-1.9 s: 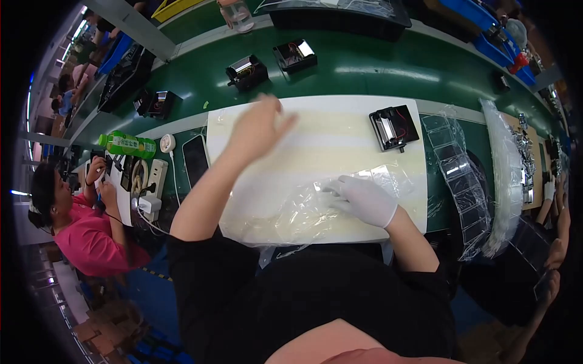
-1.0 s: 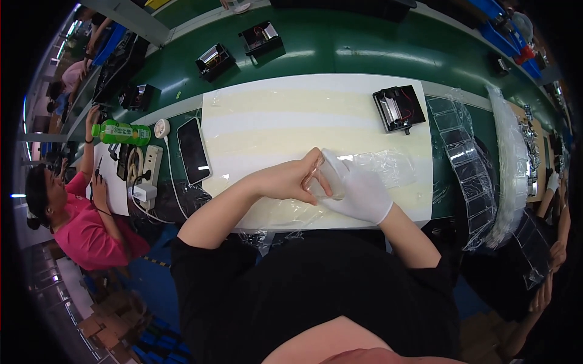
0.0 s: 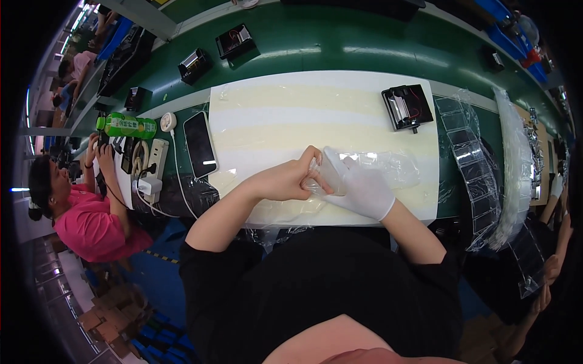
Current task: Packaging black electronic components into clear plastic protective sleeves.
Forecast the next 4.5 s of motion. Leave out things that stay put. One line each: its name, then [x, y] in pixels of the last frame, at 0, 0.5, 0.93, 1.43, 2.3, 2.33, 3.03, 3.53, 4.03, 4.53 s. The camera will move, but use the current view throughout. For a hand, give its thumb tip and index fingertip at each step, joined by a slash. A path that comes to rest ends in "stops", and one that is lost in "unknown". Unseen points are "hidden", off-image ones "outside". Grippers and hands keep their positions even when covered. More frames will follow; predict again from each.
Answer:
clear plastic sleeve strip: [339, 180] [336, 181] [311, 170] [321, 173] [321, 173] [321, 173] [344, 174] [350, 169] [346, 181] [340, 177]
black lamp housing: [234, 41] [234, 41] [234, 41] [215, 44] [324, 100] [327, 91] [189, 51] stops
small clear pane: [332, 169] [332, 171] [404, 134] [383, 122] [342, 118] [342, 118] hidden hidden hidden hidden
left hand: [310, 196]/[317, 169] [310, 192]/[319, 166] [303, 178]/[306, 139] [218, 56]/[214, 54] [310, 58]/[320, 77] [311, 55]/[319, 70] [329, 147]/[324, 161] [331, 135]/[325, 148] [342, 183]/[337, 162] [347, 155]/[340, 156]
right hand: [329, 192]/[331, 151] [329, 187]/[329, 153] [415, 131]/[411, 122] [396, 130]/[398, 113] [351, 152]/[349, 134] [354, 157]/[351, 136] [377, 188]/[382, 182] [389, 190]/[391, 188] [383, 162]/[380, 146] [362, 180]/[363, 165]

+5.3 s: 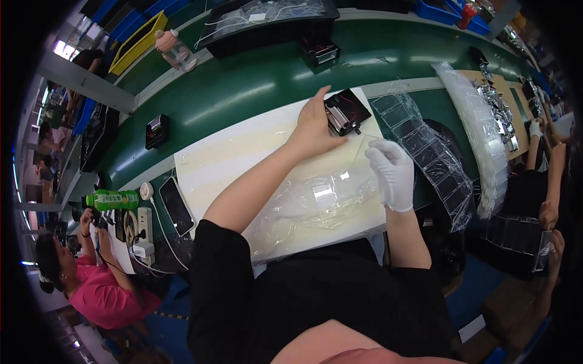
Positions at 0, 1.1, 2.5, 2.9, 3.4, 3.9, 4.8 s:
black lamp housing: [346, 111] [304, 150] [173, 119] stops
black lamp housing: [322, 55] [322, 55] [322, 55] [322, 55] [322, 55] [198, 89] [225, 197]
small clear pane: [366, 148] [332, 137] hidden hidden hidden hidden hidden
small clear pane: hidden hidden [321, 179] [318, 186] [367, 132] [346, 127] [294, 152]
left hand: [344, 141]/[322, 93] [320, 176]/[301, 123] [293, 168]/[301, 179] [308, 207]/[301, 193] [297, 205]/[295, 183] [200, 110]/[202, 95] [230, 148]/[237, 173]
right hand: [375, 150]/[374, 142] [335, 140]/[337, 143] [332, 208]/[326, 193] [322, 203]/[318, 178] [374, 143]/[371, 137] [359, 133]/[356, 126] [303, 154]/[300, 155]

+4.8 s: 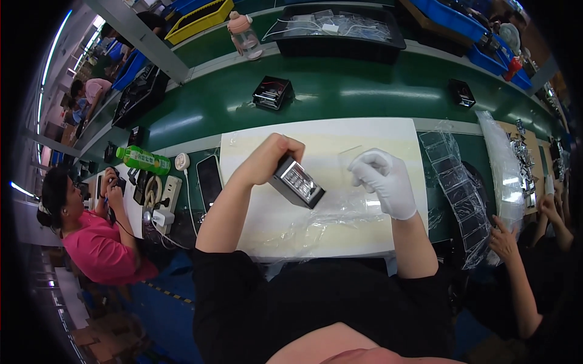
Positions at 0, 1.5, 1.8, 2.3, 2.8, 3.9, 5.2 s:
clear plastic sleeve strip: [323, 221] [334, 218] [337, 225] [340, 230] [342, 216] [205, 312] hidden
black lamp housing: [297, 182] [213, 94] stops
black lamp housing: [461, 93] [461, 93] [461, 93] [461, 93] [461, 93] [461, 93] [321, 77]
small clear pane: hidden [373, 198] [377, 200] [378, 200] [386, 186] [384, 189] [390, 153]
left hand: [296, 141]/[290, 167] [361, 184]/[352, 178] [368, 197]/[363, 206] [367, 207]/[364, 213] [337, 204]/[336, 208] [204, 306]/[197, 306] [295, 95]/[306, 85]
right hand: [360, 165]/[357, 166] [374, 209]/[379, 188] [368, 209]/[374, 186] [380, 205]/[375, 190] [411, 185]/[391, 177] [402, 168]/[387, 166] [394, 167]/[394, 157]

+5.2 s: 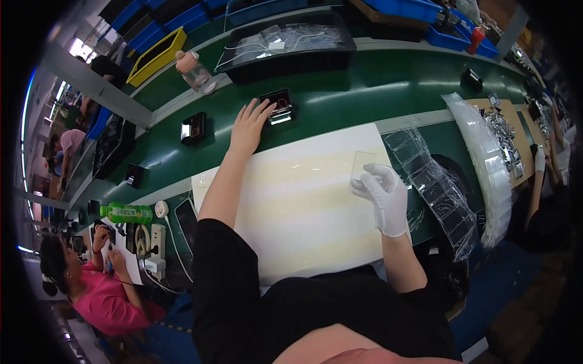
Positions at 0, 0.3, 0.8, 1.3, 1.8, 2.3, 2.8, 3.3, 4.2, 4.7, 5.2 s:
clear plastic sleeve strip: [435, 187] [435, 187] [435, 187] [435, 187] [435, 187] [435, 187] [435, 187] [423, 171] [300, 237] [300, 234] [322, 230]
black lamp housing: [277, 106] [294, 115] [269, 224] [269, 230] [265, 194] [150, 197] stops
small clear pane: [364, 167] [375, 170] [289, 201] [290, 206] hidden hidden hidden hidden hidden hidden hidden
left hand: [263, 119]/[271, 108] [280, 134]/[281, 121] [246, 186]/[257, 204] [252, 184]/[268, 200] [266, 146]/[279, 157] [215, 188]/[199, 174] [223, 197]/[209, 184] [283, 235]/[275, 216] [268, 234]/[268, 228] [263, 225]/[264, 223] [269, 225]/[270, 224]
right hand: [371, 181]/[370, 169] [377, 178]/[376, 170] [300, 204]/[296, 202] [297, 216]/[294, 211] [311, 198]/[307, 180] [370, 217]/[369, 199] [443, 190]/[460, 170] [433, 160]/[433, 152] [314, 222]/[312, 217] [323, 219]/[324, 212] [275, 259]/[277, 255]

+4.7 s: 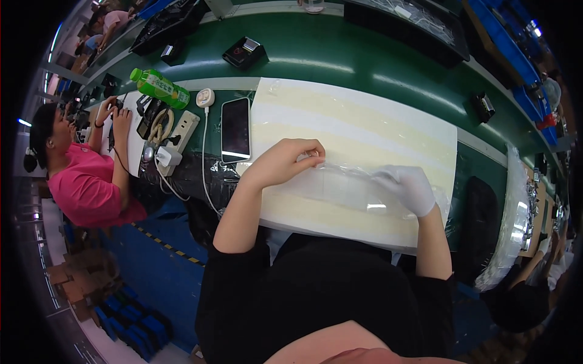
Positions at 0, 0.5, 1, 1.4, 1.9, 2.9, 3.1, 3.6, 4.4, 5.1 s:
clear plastic sleeve strip: [351, 188] [373, 193] [370, 192] [376, 192] [373, 191] [365, 186] stops
black lamp housing: [483, 106] [483, 106] [483, 106] [483, 106] [483, 106] [483, 106] [483, 106] [483, 106] [406, 101] [389, 135]
small clear pane: hidden hidden hidden hidden [324, 184] [362, 174] [390, 171] [437, 139] [444, 131] [427, 139]
left hand: [320, 161]/[321, 159] [324, 164]/[324, 164] [317, 148]/[315, 146] [317, 176]/[319, 166] [323, 149]/[324, 155] [311, 155]/[311, 161] [305, 155]/[305, 159] [336, 106]/[340, 79] [394, 59]/[404, 65] [402, 86]/[413, 86]
right hand: [382, 183]/[384, 176] [315, 203]/[318, 200] [318, 185]/[325, 177] [321, 197]/[329, 196] [319, 191]/[326, 184] [374, 181]/[379, 189] [392, 176]/[398, 184] [451, 154]/[459, 145] [444, 146]/[444, 136] [427, 153]/[427, 146]

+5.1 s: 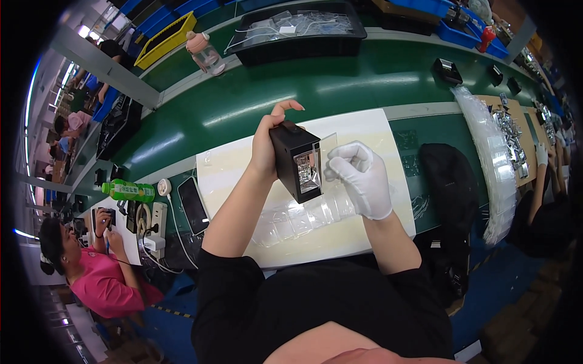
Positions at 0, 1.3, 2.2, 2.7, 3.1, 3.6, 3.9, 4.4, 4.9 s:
black lamp housing: [297, 162] [229, 113] stops
pair of black lamp housings: hidden [449, 276] [493, 261] [406, 119] stops
pair of black lamp housings: hidden hidden hidden hidden hidden hidden [428, 276] [444, 281] [470, 122]
left hand: [284, 114]/[300, 105] [325, 211]/[334, 200] [368, 256]/[380, 248] [371, 252]/[383, 241] [372, 256]/[384, 246] [366, 246]/[374, 237] [363, 234]/[370, 226] [363, 232]/[371, 225] [371, 236]/[377, 231]
right hand: [333, 162]/[332, 155] [443, 281]/[459, 276] [485, 264]/[503, 257] [403, 134]/[405, 108] [412, 151]/[408, 124] [442, 279]/[458, 275] [417, 287]/[435, 271] [433, 289]/[449, 276] [464, 155]/[464, 117]

